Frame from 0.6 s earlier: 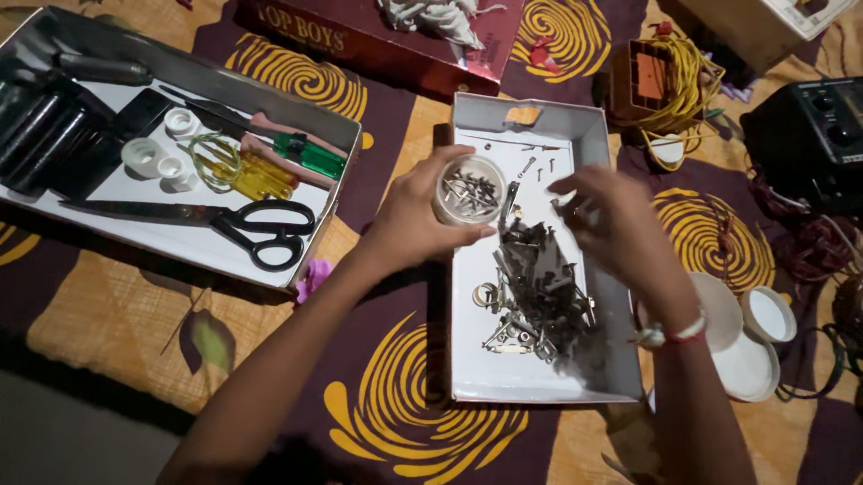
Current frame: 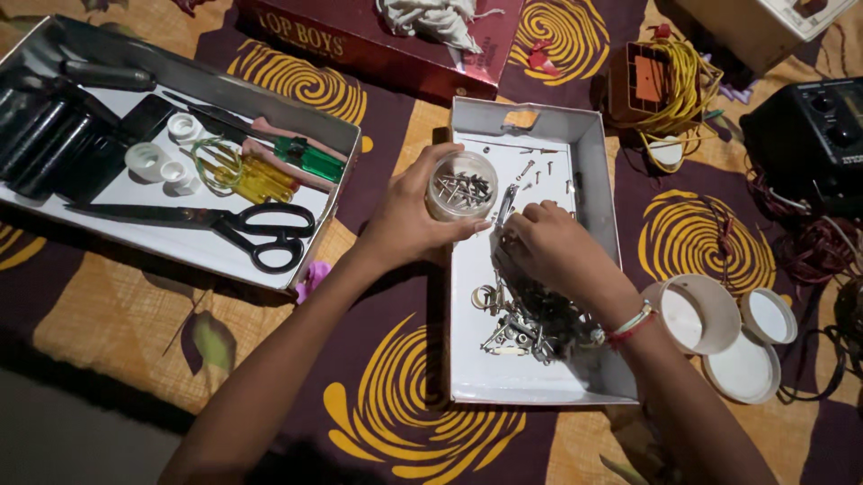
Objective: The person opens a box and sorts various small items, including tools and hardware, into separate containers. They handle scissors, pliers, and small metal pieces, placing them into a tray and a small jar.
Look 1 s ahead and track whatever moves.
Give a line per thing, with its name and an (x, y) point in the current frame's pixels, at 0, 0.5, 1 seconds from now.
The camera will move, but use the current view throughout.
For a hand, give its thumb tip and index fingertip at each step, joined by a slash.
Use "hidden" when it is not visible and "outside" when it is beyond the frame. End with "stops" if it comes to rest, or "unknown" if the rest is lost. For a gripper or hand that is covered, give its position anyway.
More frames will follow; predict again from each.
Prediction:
right hand: (514, 248)/(511, 230) (544, 242)/(541, 228) (572, 227)/(561, 218)

